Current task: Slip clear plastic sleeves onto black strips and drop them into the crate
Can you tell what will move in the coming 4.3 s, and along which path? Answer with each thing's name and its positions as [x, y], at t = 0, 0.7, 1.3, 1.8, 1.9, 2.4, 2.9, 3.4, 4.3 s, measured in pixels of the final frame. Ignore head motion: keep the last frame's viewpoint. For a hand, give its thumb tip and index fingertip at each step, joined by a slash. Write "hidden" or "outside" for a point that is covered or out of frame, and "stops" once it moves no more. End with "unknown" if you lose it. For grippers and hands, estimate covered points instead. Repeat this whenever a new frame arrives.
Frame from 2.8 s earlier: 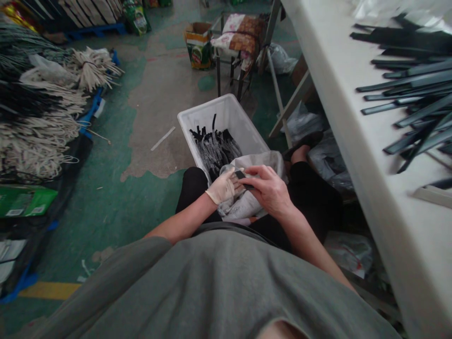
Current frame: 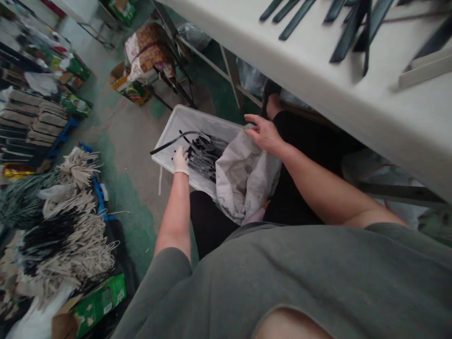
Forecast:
clear plastic sleeve: hidden hidden hidden [225, 186] [227, 185] [229, 171] [238, 171] [237, 182] [231, 191]
right hand: [243, 130]/[240, 116] [243, 136]/[237, 132] [241, 138]/[238, 136] [233, 178]/[225, 174] [233, 185]/[225, 182] [239, 159]/[232, 163] [240, 152]/[234, 152] [244, 155]/[237, 153] [236, 168]/[243, 169]

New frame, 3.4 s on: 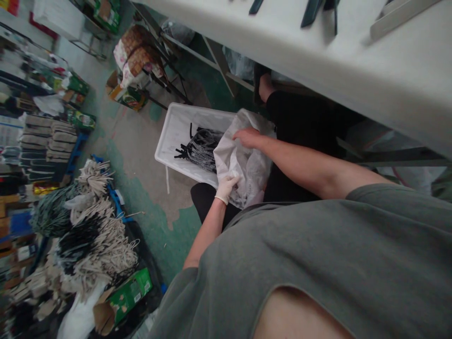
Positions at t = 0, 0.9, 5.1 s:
clear plastic sleeve: [234, 169] [229, 178] [224, 184]
white woven sack: [244, 162] [244, 161] [219, 198]
left hand: [241, 175]/[236, 181] [222, 167]/[225, 167] [218, 177]/[216, 178]
right hand: [239, 142]/[232, 142] [232, 155]/[239, 156] [318, 68]/[299, 106]

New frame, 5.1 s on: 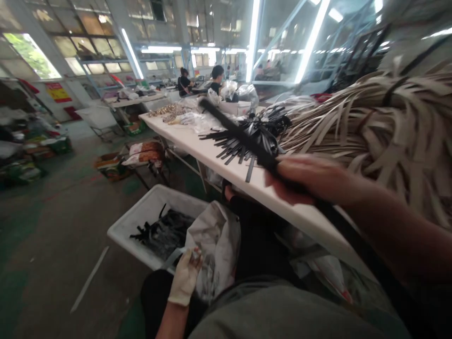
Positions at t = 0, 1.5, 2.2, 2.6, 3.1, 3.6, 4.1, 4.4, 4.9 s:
black strip: [311, 191] [227, 260] [224, 262] [225, 264] [218, 255] [204, 254] [198, 248] [195, 250] [201, 252]
black strip: [308, 186] [228, 254] [225, 254] [223, 249] [218, 238] [217, 250] [209, 246] [212, 251] [213, 248]
clear plastic sleeve: [198, 259] [190, 252] [186, 252] [189, 253] [176, 234] [167, 241] [172, 235] [172, 244] [178, 247]
left hand: [193, 250]/[191, 251] [185, 241]/[185, 245] [186, 241]/[187, 246] [200, 245]/[198, 253] [190, 234]/[190, 239] [180, 237]/[181, 242] [189, 240]/[190, 241] [184, 241]/[186, 241] [187, 243]/[190, 243]
right hand: [250, 188]/[247, 197] [205, 249]/[208, 250] [212, 261]/[216, 266] [209, 258]/[214, 261] [206, 246]/[210, 248] [207, 255]/[213, 261] [203, 250]/[208, 256] [204, 254]/[209, 259] [205, 255]/[212, 262]

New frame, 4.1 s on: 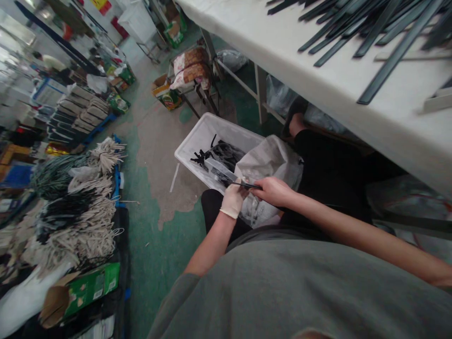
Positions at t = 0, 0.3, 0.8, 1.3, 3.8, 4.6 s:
black strip: [247, 186] [243, 188] [250, 190] [254, 194] hidden hidden
black strip: [260, 188] [263, 193] [265, 192] [259, 192] [293, 150] [282, 153]
clear plastic sleeve: [221, 169] [221, 177] [227, 181] [237, 191] hidden hidden
left hand: [237, 177]/[239, 179] [232, 176]/[235, 177] [236, 179]/[238, 179] [244, 187]/[247, 186] [244, 172]/[246, 172] [253, 175]/[253, 179]
right hand: [253, 190]/[258, 197] [253, 194]/[259, 200] [255, 196]/[261, 203] [251, 192]/[244, 191] [282, 149]/[279, 152] [273, 158]/[273, 163]

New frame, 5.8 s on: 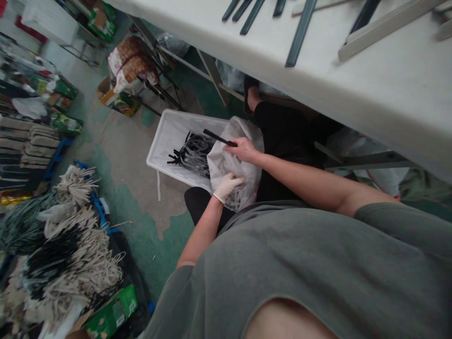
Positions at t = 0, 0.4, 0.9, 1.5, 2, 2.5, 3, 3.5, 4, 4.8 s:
black strip: [232, 144] [244, 121] [246, 118] [230, 159] [237, 173] [231, 176] [232, 171] [230, 172] [219, 166] [216, 173]
clear plastic sleeve: hidden [241, 170] [238, 177] [189, 178] [212, 178] [208, 176] [203, 174] [211, 175] [189, 167] [192, 177]
left hand: [246, 179]/[243, 178] [245, 191]/[242, 190] [240, 201]/[236, 203] [162, 165]/[167, 170] [201, 171]/[205, 171] [198, 169]/[202, 168] [196, 169]/[198, 168] [208, 168]/[210, 169] [204, 165]/[206, 167] [204, 168]/[207, 169]
right hand: [224, 148]/[227, 152] [236, 125]/[237, 129] [238, 123]/[240, 126] [227, 159]/[233, 165] [226, 167]/[230, 178] [226, 181]/[231, 185] [228, 176]/[232, 181] [225, 177]/[229, 182] [219, 171]/[227, 177] [224, 175]/[234, 180]

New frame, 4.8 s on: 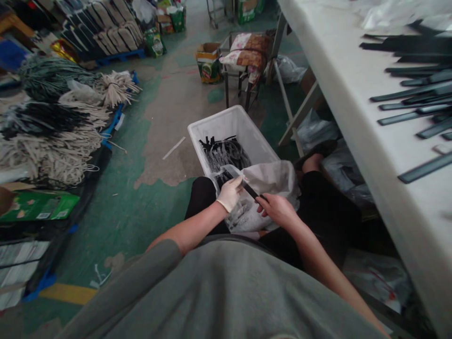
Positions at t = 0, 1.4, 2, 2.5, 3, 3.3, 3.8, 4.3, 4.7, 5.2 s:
black strip: [249, 189] [248, 199] [251, 194] [251, 197] [248, 235] [255, 241] [259, 208] [245, 162] [235, 134] [238, 153]
clear plastic sleeve: [227, 173] [229, 179] [236, 186] [244, 184] [246, 233] [256, 241] [255, 213] [241, 175] [234, 139] [237, 159]
left hand: [244, 177]/[244, 179] [241, 175]/[245, 181] [245, 179]/[250, 183] [247, 182]/[257, 185] [232, 155]/[239, 156] [261, 189]/[264, 194] [269, 165]/[273, 170] [244, 113]/[246, 121] [239, 100]/[236, 104] [238, 155]/[238, 159]
right hand: [255, 197]/[259, 209] [250, 204]/[252, 214] [253, 194]/[252, 204] [251, 200]/[248, 198] [308, 217]/[291, 220] [284, 172]/[276, 176] [261, 183]/[260, 188] [253, 196]/[247, 195] [288, 179]/[279, 179] [290, 176]/[281, 174]

